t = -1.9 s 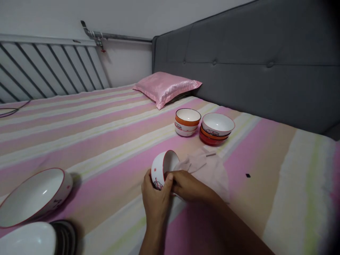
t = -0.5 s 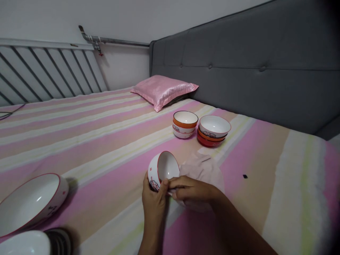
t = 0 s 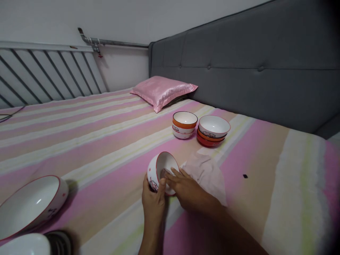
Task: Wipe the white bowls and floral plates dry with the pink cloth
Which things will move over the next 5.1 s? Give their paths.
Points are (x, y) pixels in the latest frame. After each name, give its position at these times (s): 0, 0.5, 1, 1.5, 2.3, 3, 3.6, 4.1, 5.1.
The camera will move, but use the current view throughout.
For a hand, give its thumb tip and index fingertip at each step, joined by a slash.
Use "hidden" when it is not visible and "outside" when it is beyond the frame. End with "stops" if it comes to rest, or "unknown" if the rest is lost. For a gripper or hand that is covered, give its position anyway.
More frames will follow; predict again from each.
small white floral bowl with red rim: (163, 172) (165, 162) (163, 166) (162, 165) (162, 166) (162, 166) (163, 166) (164, 167) (165, 163)
pale pink cloth: (202, 177) (199, 176) (200, 178) (196, 178) (192, 187) (196, 175) (195, 174) (197, 176) (196, 177)
left hand: (163, 176)/(154, 170) (165, 175)/(153, 163) (159, 173)/(152, 165) (167, 175)/(156, 165) (169, 177)/(156, 169) (169, 178)/(156, 169) (171, 178)/(159, 166) (172, 178)/(160, 166) (165, 178)/(155, 164)
right hand: (177, 192)/(161, 178) (164, 179)/(155, 174) (171, 187)/(159, 171) (170, 190)/(164, 166) (192, 178)/(182, 177) (172, 177)/(166, 178) (172, 188)/(165, 192) (179, 194)/(159, 183) (174, 185)/(165, 183)

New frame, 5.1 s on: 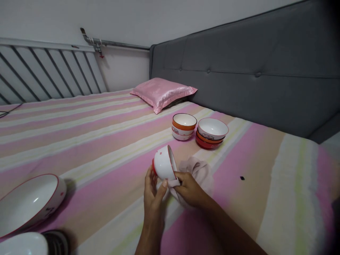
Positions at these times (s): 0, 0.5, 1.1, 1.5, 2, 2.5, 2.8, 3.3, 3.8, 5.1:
pale pink cloth: (194, 178) (191, 180) (191, 180) (191, 180) (191, 179) (192, 180) (191, 179) (192, 179) (181, 191) (180, 188)
left hand: (164, 179)/(155, 164) (161, 178)/(154, 165) (154, 176)/(152, 166) stops
right hand: (173, 186)/(164, 184) (169, 193)/(158, 185) (175, 195)/(162, 172) (173, 191)/(163, 183) (173, 190)/(163, 183) (173, 191)/(162, 179) (173, 192)/(160, 186) (176, 194)/(161, 175) (170, 185)/(160, 180) (170, 185)/(164, 180)

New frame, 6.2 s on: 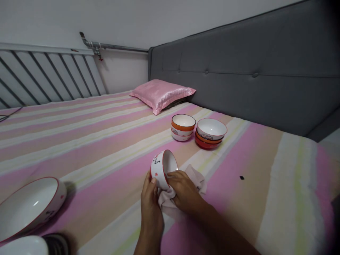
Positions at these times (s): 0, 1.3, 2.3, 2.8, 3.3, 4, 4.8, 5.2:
right hand: (171, 193)/(162, 187) (175, 195)/(165, 186) (168, 195)/(163, 190) (169, 194)/(167, 188) (171, 193)/(162, 176) (168, 195)/(161, 198) (174, 195)/(161, 184) (171, 188)/(164, 188)

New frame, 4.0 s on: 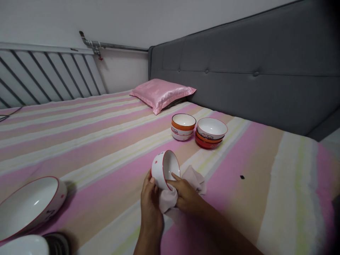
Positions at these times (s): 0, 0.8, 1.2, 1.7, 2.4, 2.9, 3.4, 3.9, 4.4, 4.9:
right hand: (168, 194)/(161, 197) (174, 194)/(162, 183) (171, 187)/(164, 187) (170, 187)/(166, 187) (174, 187)/(166, 183) (173, 189)/(165, 184) (173, 190)/(166, 182) (174, 187)/(167, 182) (173, 191)/(166, 182) (176, 188)/(167, 184)

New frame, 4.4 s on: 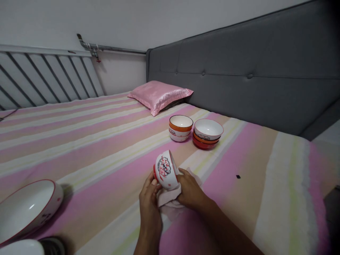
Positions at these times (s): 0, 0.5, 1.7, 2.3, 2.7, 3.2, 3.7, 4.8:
right hand: (170, 192)/(163, 183) (173, 189)/(165, 185) (170, 192)/(161, 182) (174, 187)/(167, 184) (172, 192)/(166, 191) (173, 190)/(165, 187) (172, 191)/(164, 186) (172, 190)/(166, 189)

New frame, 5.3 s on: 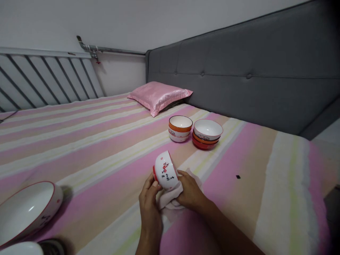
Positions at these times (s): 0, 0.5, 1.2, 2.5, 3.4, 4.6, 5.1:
right hand: (171, 192)/(164, 185) (174, 188)/(171, 185) (172, 193)/(164, 184) (173, 193)/(165, 186) (173, 195)/(168, 193) (171, 197)/(163, 192) (171, 195)/(165, 191)

